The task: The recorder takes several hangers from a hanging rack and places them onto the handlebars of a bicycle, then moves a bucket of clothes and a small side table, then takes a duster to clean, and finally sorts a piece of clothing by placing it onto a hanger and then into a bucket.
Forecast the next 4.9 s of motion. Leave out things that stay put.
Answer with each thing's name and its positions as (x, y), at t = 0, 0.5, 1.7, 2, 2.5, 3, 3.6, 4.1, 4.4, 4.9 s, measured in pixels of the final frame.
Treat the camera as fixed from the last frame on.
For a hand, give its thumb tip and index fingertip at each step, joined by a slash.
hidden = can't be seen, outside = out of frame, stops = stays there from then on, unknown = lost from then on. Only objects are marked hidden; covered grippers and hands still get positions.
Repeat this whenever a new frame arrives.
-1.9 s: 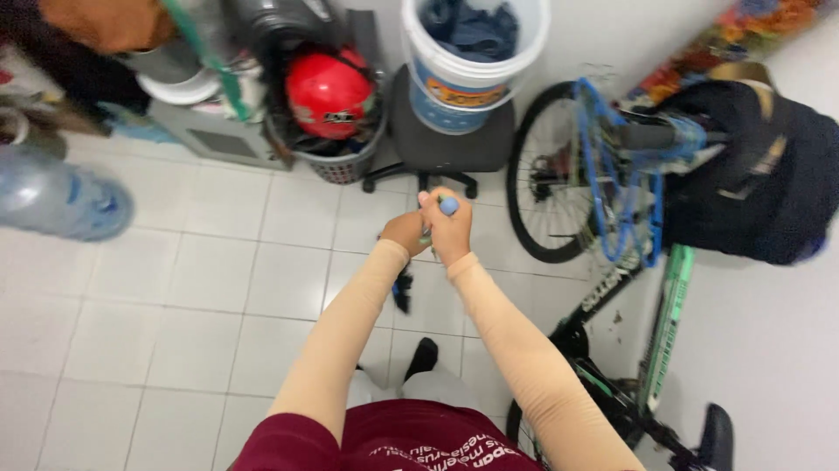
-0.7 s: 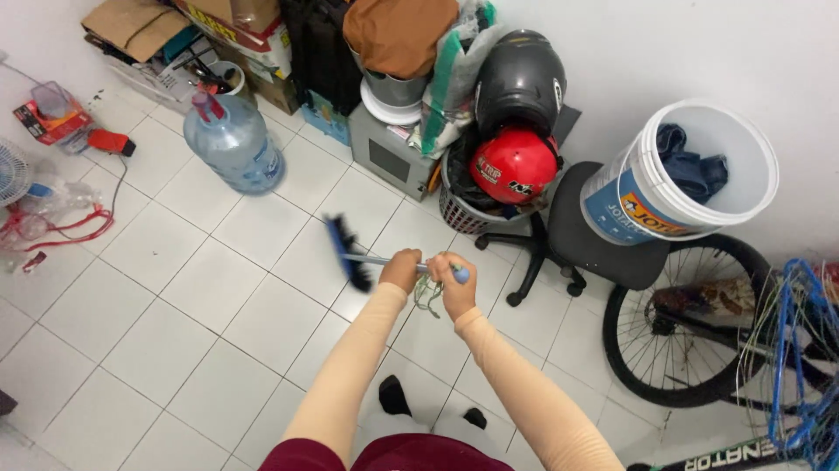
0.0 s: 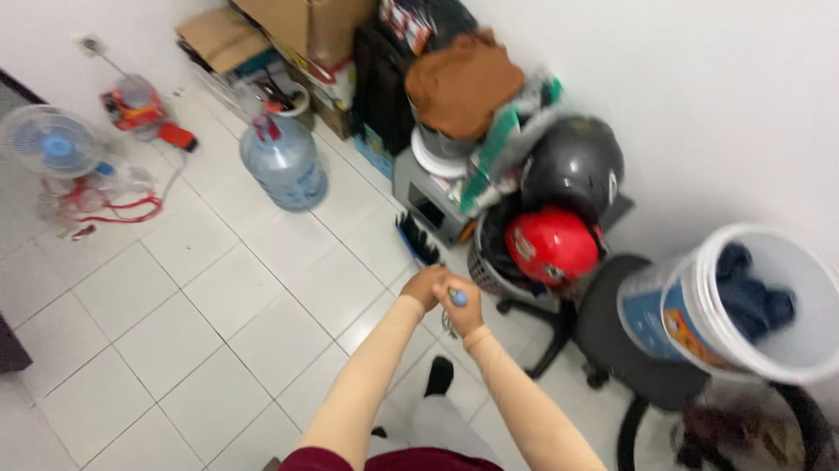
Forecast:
blue broom with black bristles: (430, 264) (363, 276) (125, 316) outside outside outside outside outside outside outside
left hand: (447, 284)/(446, 285) (414, 273)/(408, 265) (200, 292)/(176, 288) (125, 382)/(119, 399) outside outside outside outside (232, 465)/(230, 456) (98, 408)/(92, 411)
right hand: (433, 284)/(444, 301) (428, 237)/(431, 259) (140, 288)/(177, 289) outside/(48, 385) outside outside outside outside outside outside/(14, 436)

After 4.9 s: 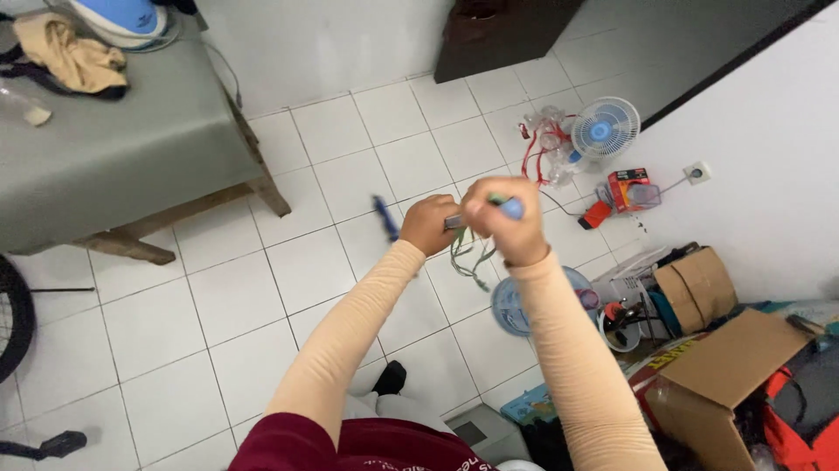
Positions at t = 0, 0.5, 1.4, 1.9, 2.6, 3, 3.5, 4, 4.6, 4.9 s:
blue broom with black bristles: (397, 228) (395, 265) (377, 253) (343, 276) (276, 147) (296, 141) (285, 138) (277, 141) (293, 201) (293, 201)
left hand: (457, 225)/(456, 221) (447, 269)/(441, 271) (263, 239)/(242, 191) (85, 253)/(40, 209) (45, 207)/(10, 163) (57, 185)/(50, 152) (54, 179)/(49, 151) (42, 172)/(33, 139) (65, 188)/outside (3, 145)/outside
right hand: (463, 204)/(477, 227) (455, 268)/(462, 279) (309, 196)/(319, 206) (156, 213)/(174, 211) (161, 97)/(182, 94) (181, 92)/(198, 78) (137, 84)/(154, 76) (129, 86)/(145, 66) outside (39, 163)/(9, 123)

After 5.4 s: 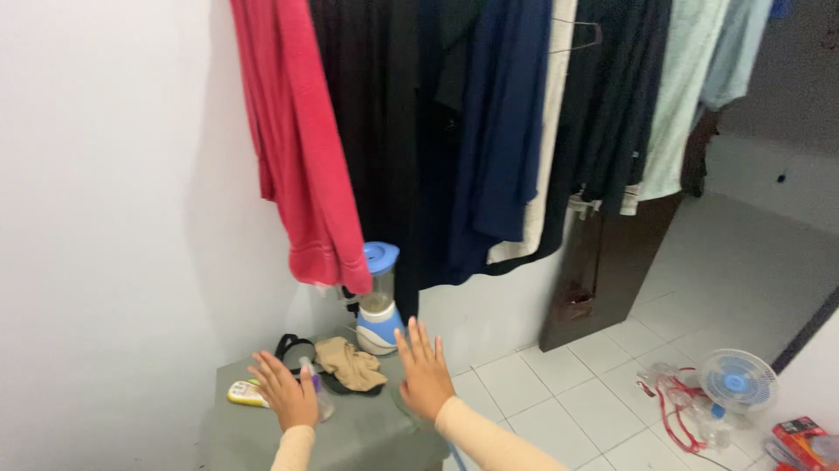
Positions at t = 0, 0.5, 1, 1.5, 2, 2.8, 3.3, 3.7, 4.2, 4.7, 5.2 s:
bunch of wire hangers: (574, 35) (574, 35) (574, 35) (574, 35) (574, 35) (574, 35) (568, 28) (561, 10) (583, 69) (592, 105) (607, 128)
left hand: (305, 369)/(264, 355) (524, 342)/(504, 303) (563, 298)/(547, 262) (541, 250)/(529, 218) (568, 205)/(552, 178) (559, 139)/(549, 114) (555, 87)/(552, 59) (560, 73)/(562, 42) (530, 63)/(500, 66) (571, 69)/(575, 85) (587, 79)/(579, 67)
right hand: (408, 381)/(399, 330) (601, 373)/(598, 319) (614, 326)/(617, 276) (586, 244)/(590, 201) (598, 191)/(594, 155) (574, 94)/(587, 66) (558, 20)/(557, 5) outside (586, 8)/(574, 21) (582, 60)/(572, 62) (581, 63)/(577, 54)

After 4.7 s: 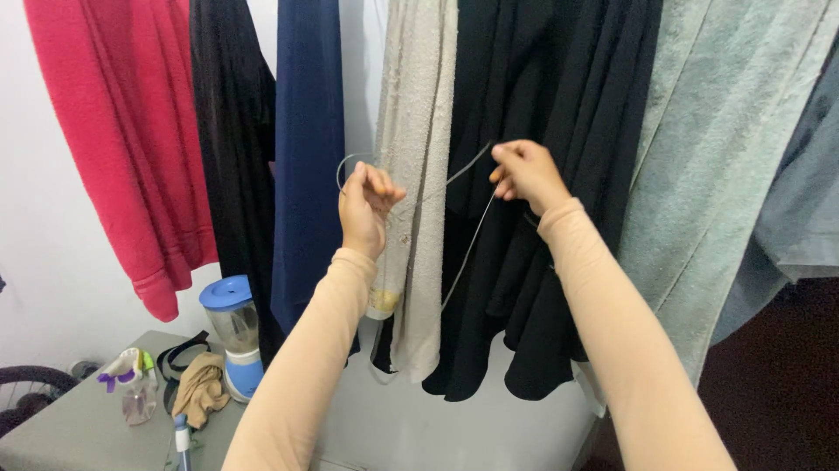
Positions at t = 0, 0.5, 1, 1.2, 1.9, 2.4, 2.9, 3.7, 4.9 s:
bunch of wire hangers: (419, 235) (381, 288) (307, 244) (284, 190) (281, 161) (293, 166) (306, 232) (376, 354) (353, 425)
left hand: (355, 162)/(376, 191) (328, 187)/(348, 162) (245, 60)/(257, 50) (279, 37)/(260, 7) (252, 16)/outside (253, 23)/outside (274, 67)/(284, 44) (349, 256)/(346, 235) (322, 273)/(329, 244)
right hand: (499, 148)/(500, 148) (461, 154)/(465, 136) outside outside outside outside (397, 78)/(387, 88) (407, 360)/(396, 358) (380, 246)/(387, 217)

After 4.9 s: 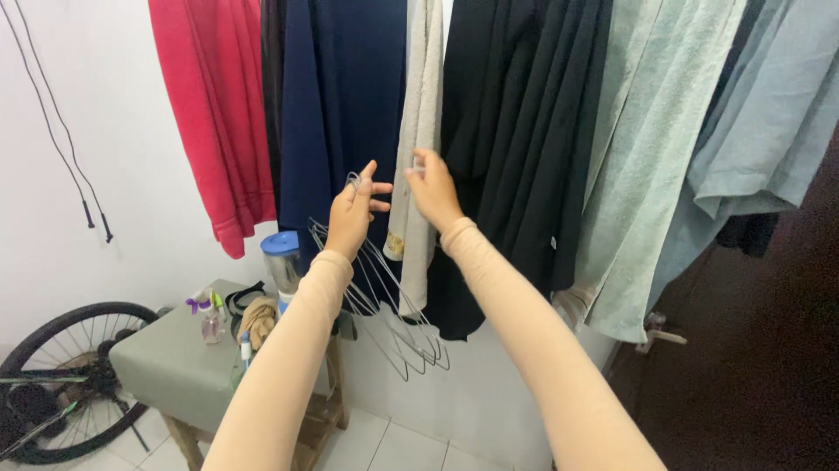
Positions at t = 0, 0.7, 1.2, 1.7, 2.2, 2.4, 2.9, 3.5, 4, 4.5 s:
bunch of wire hangers: (380, 294) (427, 172) (427, 162) (412, 168) (410, 177) (411, 180) (438, 197) (398, 286) (376, 305) (430, 254)
left hand: (365, 180)/(371, 163) (411, 64)/(410, 50) (409, 50)/(407, 40) (402, 65)/(403, 53) (407, 82)/(397, 58) (405, 76)/(397, 55) (416, 87)/(406, 55) (368, 164)/(375, 162) (372, 194)/(371, 169) (464, 166)/(428, 123)
right hand: (408, 171)/(415, 151) outside outside outside outside (476, 27)/(481, 34) (461, 163)/(465, 174) (441, 307)/(438, 307) (552, 126)/(583, 86) (458, 152)/(459, 154)

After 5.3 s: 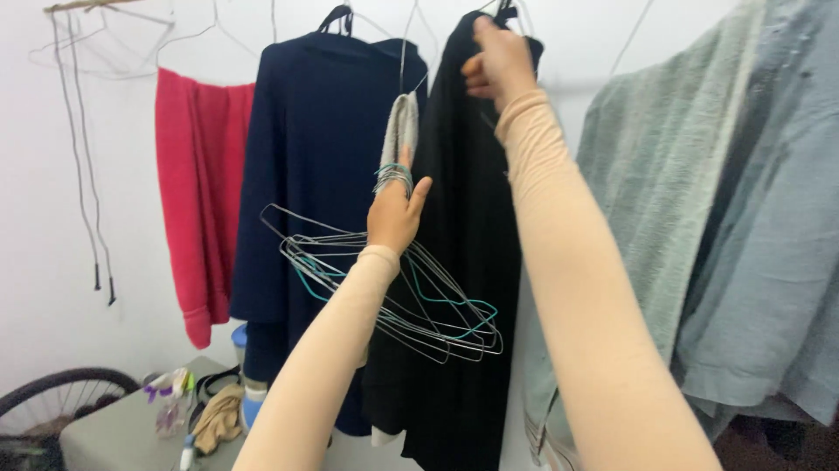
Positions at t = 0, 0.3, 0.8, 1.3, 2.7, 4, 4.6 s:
bunch of wire hangers: (391, 290) (384, 285) (361, 300) (342, 303) (373, 351) outside outside
black garment on yellow hanger: (465, 235) (466, 232) (472, 234) (463, 220) (389, 377) outside outside
left hand: (426, 183)/(404, 145) (413, 183)/(394, 146) (383, 201)/(364, 167) (364, 201)/(340, 169) (384, 270)/(369, 233) (164, 464)/(154, 445) outside
right hand: (487, 23)/(473, 41) (521, 45)/(511, 34) (536, 41)/(529, 30) (537, 22)/(539, 19) (433, 223)/(427, 214) (293, 467)/(301, 460) (250, 442)/(253, 446)

